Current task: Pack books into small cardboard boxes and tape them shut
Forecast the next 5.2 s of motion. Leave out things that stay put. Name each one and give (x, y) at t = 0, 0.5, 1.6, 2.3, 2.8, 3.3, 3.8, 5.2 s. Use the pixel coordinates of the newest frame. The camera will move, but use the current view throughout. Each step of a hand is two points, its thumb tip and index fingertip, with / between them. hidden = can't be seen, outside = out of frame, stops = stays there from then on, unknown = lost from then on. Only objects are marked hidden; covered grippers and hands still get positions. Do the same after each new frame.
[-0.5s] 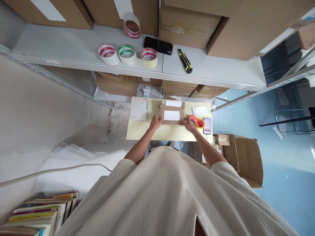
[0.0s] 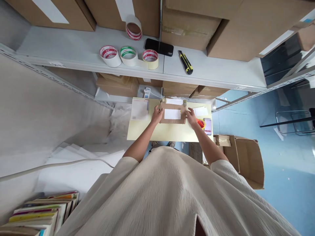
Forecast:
white wrapped book: (140, 109) (140, 109) (140, 109) (140, 109) (139, 109) (139, 108) (137, 105) (177, 109)
left hand: (163, 108)/(158, 105) (160, 111)/(157, 110) (163, 122)/(165, 112) (135, 112)/(132, 109) (134, 114)/(133, 112) (136, 116)/(133, 112) (132, 111)/(128, 109) (168, 108)/(171, 105)

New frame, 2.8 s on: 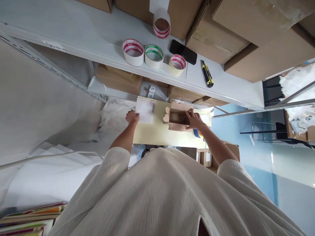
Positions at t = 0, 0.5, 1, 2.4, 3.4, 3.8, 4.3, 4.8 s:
white wrapped book: (145, 110) (145, 110) (150, 109) (189, 118) (186, 120) stops
left hand: (138, 114)/(136, 112) (140, 117)/(137, 113) (141, 114)/(138, 111) (178, 114)/(180, 111) (176, 119)/(175, 116) (174, 119)/(174, 114) (171, 122)/(168, 116) (176, 122)/(172, 116)
right hand: (184, 130)/(186, 111) (184, 130)/(185, 111) (184, 128)/(185, 110) (194, 122)/(192, 113) (193, 122)/(190, 116) (191, 121)/(189, 115) (186, 123)/(185, 116) (186, 125)/(186, 115)

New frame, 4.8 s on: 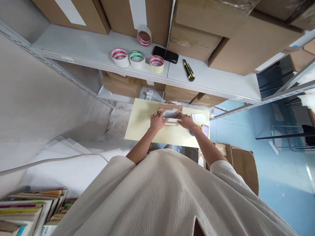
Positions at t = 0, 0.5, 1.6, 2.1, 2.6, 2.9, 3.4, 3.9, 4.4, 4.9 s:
blue and orange tape dispenser: (193, 131) (193, 131) (195, 127) (197, 120) (186, 116) (177, 114) (174, 112) (171, 113) (168, 113) (169, 114)
left hand: (166, 119)/(164, 114) (162, 118)/(161, 110) (168, 123)/(168, 114) (169, 123)/(169, 115) (167, 120)/(170, 114) (167, 108)/(167, 108) (164, 110)/(161, 104) (151, 113)/(145, 110) (153, 115)/(149, 112) (155, 116)/(155, 114)
right hand: (177, 121)/(177, 113) (178, 119)/(179, 106) (189, 130)/(193, 129) (198, 122)/(197, 123) unknown

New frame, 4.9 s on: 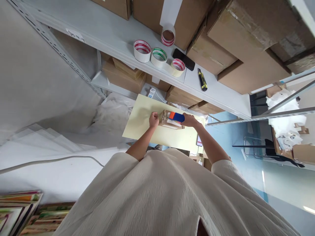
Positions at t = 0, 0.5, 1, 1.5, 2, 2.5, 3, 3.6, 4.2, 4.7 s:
blue and orange tape dispenser: (177, 117) (176, 117) (195, 123) (200, 126) (188, 125) (189, 125) (191, 129) (195, 133) (195, 133) (192, 132)
left hand: (158, 116)/(158, 114) (167, 126)/(168, 112) (168, 125)/(167, 112) (167, 125)/(166, 112) (166, 121)/(165, 112) (166, 122)/(165, 112) (167, 123)/(163, 113) (165, 125)/(162, 114) (163, 124)/(165, 118) (170, 131)/(172, 122)
right hand: (182, 124)/(182, 119) (180, 126)/(180, 118) (199, 130)/(198, 125) (205, 133)/(203, 128) (188, 131)/(187, 125) (186, 129)/(189, 126) (189, 130)/(190, 126) (178, 127)/(184, 118) (181, 124)/(184, 118) (187, 133)/(188, 133)

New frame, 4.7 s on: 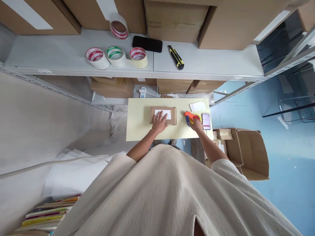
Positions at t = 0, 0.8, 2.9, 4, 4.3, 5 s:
small cardboard box with white labels: (164, 115) (164, 111) stops
blue and orange tape dispenser: (191, 119) (191, 115) (196, 126) (185, 125) stops
left hand: (168, 124)/(167, 114) (169, 119)/(168, 109) (180, 111)/(181, 106) (177, 115)/(176, 112) (181, 114)/(178, 110) (174, 122)/(175, 117)
right hand: (188, 120)/(191, 119) (193, 118)/(192, 118) (188, 133)/(191, 130) (178, 132)/(179, 130) stops

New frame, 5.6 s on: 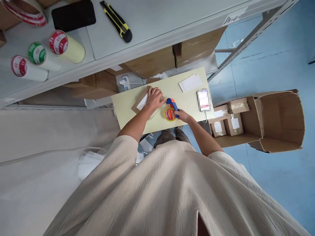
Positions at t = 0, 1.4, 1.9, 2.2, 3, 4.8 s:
small cardboard box with white labels: (147, 103) (143, 100) (144, 97) (145, 96) (145, 97) (147, 92)
blue and orange tape dispenser: (171, 110) (169, 116) (170, 114) (172, 116) (174, 114) (169, 115)
left hand: (166, 101)/(166, 96) (160, 107)/(159, 95) (161, 95)/(156, 84) (161, 89)/(154, 80) (159, 106)/(158, 90) (160, 101)/(159, 88)
right hand: (171, 114)/(173, 112) (170, 120)/(170, 117) (171, 120)/(171, 116) (173, 121)/(172, 117) (175, 119)/(174, 116) (170, 120)/(170, 117)

